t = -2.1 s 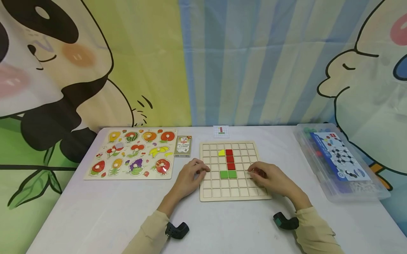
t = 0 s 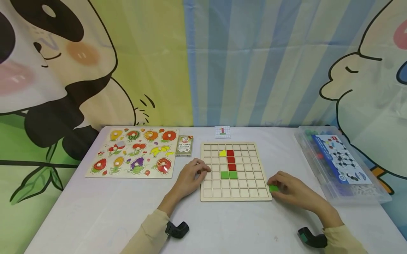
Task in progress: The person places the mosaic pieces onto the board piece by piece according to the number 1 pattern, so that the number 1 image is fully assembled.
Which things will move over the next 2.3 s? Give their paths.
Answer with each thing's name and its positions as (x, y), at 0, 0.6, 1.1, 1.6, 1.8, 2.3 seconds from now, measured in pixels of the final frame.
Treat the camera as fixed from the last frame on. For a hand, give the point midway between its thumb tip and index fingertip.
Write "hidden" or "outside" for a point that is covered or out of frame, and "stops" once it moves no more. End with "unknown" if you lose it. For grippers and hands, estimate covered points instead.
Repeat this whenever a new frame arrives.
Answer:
green square mosaic tile: (274, 188) (258, 183) (250, 178) (242, 175) stops
right hand: (269, 191) (254, 185) (245, 181) (239, 178) stops

